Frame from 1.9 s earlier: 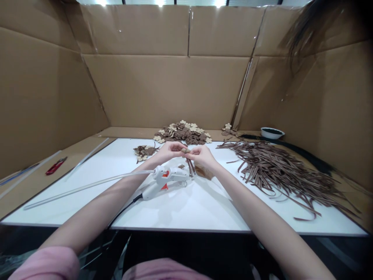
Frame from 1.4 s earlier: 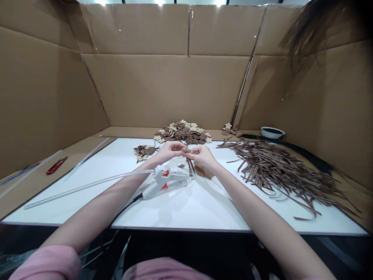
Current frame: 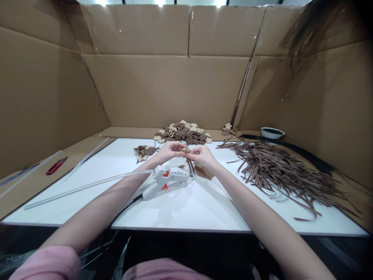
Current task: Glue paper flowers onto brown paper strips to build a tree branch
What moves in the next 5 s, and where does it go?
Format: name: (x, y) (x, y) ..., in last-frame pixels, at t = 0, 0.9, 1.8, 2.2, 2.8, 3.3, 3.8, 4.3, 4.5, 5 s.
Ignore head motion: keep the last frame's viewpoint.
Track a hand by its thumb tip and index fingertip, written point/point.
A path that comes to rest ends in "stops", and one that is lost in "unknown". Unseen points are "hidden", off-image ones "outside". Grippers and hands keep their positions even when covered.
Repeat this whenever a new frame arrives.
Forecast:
left hand: (188, 155)/(188, 149) (185, 147)/(184, 141) (185, 147)/(184, 142) (187, 148)/(186, 144) (189, 150)/(188, 145) (189, 151)/(187, 147) (189, 152)/(188, 149) (180, 148)/(179, 147) (175, 156)/(173, 156) (160, 170)/(166, 171)
right hand: (184, 155)/(188, 160) (182, 157)/(185, 161) (184, 155)/(186, 158) (183, 157)/(186, 151) (183, 156)/(188, 149) (184, 157)/(189, 151) (183, 157)/(189, 148) (185, 156)/(190, 150) (187, 155)/(190, 150) (191, 155)/(193, 150)

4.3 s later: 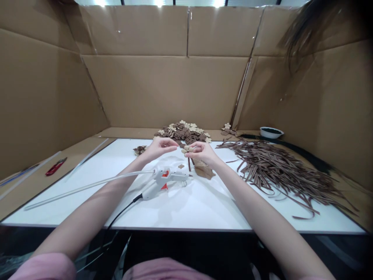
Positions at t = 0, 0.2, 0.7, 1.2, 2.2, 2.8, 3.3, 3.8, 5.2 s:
white hot glue gun: (164, 178) (164, 178) (164, 178) (164, 178) hidden (166, 154) (168, 149) (163, 143) (164, 151)
paper flower on a brown strip: (187, 149) (189, 149) (192, 149) (193, 149) (196, 147) (201, 144) (197, 146) stops
left hand: (179, 148)/(178, 147) (174, 156)/(173, 157) (160, 170)/(165, 171) (158, 174)/(164, 177) unknown
right hand: (184, 156)/(189, 150) (186, 155)/(189, 150) (190, 155)/(192, 150) (191, 154)/(194, 150) (192, 153)/(197, 149) (197, 148)/(200, 144) (193, 152)/(197, 148) (193, 152)/(196, 149) (192, 155)/(193, 150)

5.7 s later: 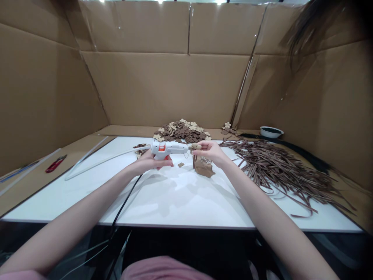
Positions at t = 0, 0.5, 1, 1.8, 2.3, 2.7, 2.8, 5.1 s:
white hot glue gun: (165, 149) (165, 150) (165, 149) (165, 150) (162, 147) (166, 152) (168, 156) (171, 164)
paper flower on a brown strip: (195, 147) (195, 147) (196, 147) (196, 146) (197, 146) (202, 146) (207, 146) (205, 150)
left hand: (174, 164)/(171, 164) (174, 163)/(169, 165) (174, 163)/(167, 165) (174, 163)/(169, 165) (171, 161)/(168, 164) (174, 162)/(172, 165) (175, 165)/(173, 167) (176, 161)/(178, 157)
right hand: (192, 154)/(193, 148) (193, 154)/(193, 148) (193, 154)/(193, 147) (193, 153)/(193, 147) (193, 152)/(194, 147) (201, 153)/(204, 149) (204, 153)/(207, 149) (202, 157)/(206, 153)

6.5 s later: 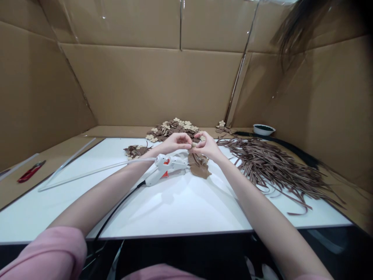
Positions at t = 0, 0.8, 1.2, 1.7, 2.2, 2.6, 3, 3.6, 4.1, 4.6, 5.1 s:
paper flower on a brown strip: (195, 145) (192, 146) (188, 143) (186, 140) (191, 141) (189, 135) (187, 132) (190, 133) (182, 132) (175, 125) (178, 128)
left hand: (193, 148)/(190, 145) (193, 145)/(190, 137) (188, 139)/(184, 131) (187, 137)/(181, 130) (192, 138)/(186, 131) (186, 131)/(180, 125) (187, 130)/(181, 124) (188, 130)/(182, 125) (179, 130)/(174, 125) (173, 125)/(167, 121) (177, 127)/(171, 123)
right hand: (190, 152)/(196, 139) (188, 153)/(194, 141) (193, 160)/(194, 151) (198, 152)/(192, 137) (182, 148)/(187, 138) (189, 153)/(194, 144) (187, 148)/(191, 140) (189, 145)/(192, 147) (196, 146)/(198, 148) (197, 150)/(198, 152) (189, 146)/(190, 149)

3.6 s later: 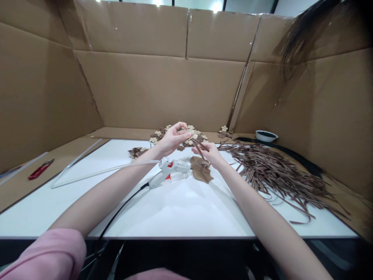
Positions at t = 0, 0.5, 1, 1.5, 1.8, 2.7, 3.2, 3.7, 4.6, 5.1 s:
paper flower on a brown strip: (194, 138) (186, 136) (179, 129) (182, 132) (178, 128) (179, 128) (188, 141) (191, 143) stops
left hand: (192, 135)/(186, 129) (183, 134)/(178, 129) (177, 129)/(172, 125) (181, 131)/(175, 127) (177, 127)/(171, 124) (178, 128)/(172, 124) (186, 137)/(180, 132) (192, 144)/(187, 136) stops
right hand: (192, 149)/(195, 151) (199, 150)/(201, 152) (200, 154)/(201, 156) (193, 150)/(193, 153) (199, 152)/(200, 154) (197, 154)/(200, 150) (201, 145)/(202, 138) (190, 149)/(190, 139) (190, 151)/(195, 139) (188, 153)/(193, 140)

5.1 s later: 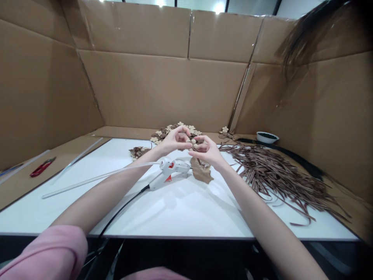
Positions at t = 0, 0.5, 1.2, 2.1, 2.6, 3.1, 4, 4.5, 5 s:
white hot glue gun: (169, 170) (169, 170) (169, 170) (169, 170) (169, 170) (166, 171) (150, 181) stops
paper flower on a brown strip: (194, 144) (194, 144) (171, 136) (137, 194) (149, 202) (147, 206) (115, 226) (104, 228) (104, 195)
torn brown cardboard scrap: (201, 170) (201, 170) (201, 170) (198, 169) (195, 173) (193, 174) (186, 183) stops
left hand: (193, 146)/(189, 137) (193, 146)/(188, 136) (172, 138)/(166, 130) (138, 190)/(144, 189) (152, 204)/(159, 203) (150, 206)/(156, 205) (119, 222)/(124, 227) (108, 222)/(111, 226) (107, 193)/(113, 195)
right hand: (189, 154)/(194, 141) (189, 155)/(194, 142) (200, 142)/(203, 135) (200, 183)/(189, 160) (195, 186)/(185, 162) (194, 188)/(182, 163) (189, 201)/(174, 170) (188, 197)/(176, 170) (189, 158)/(187, 154)

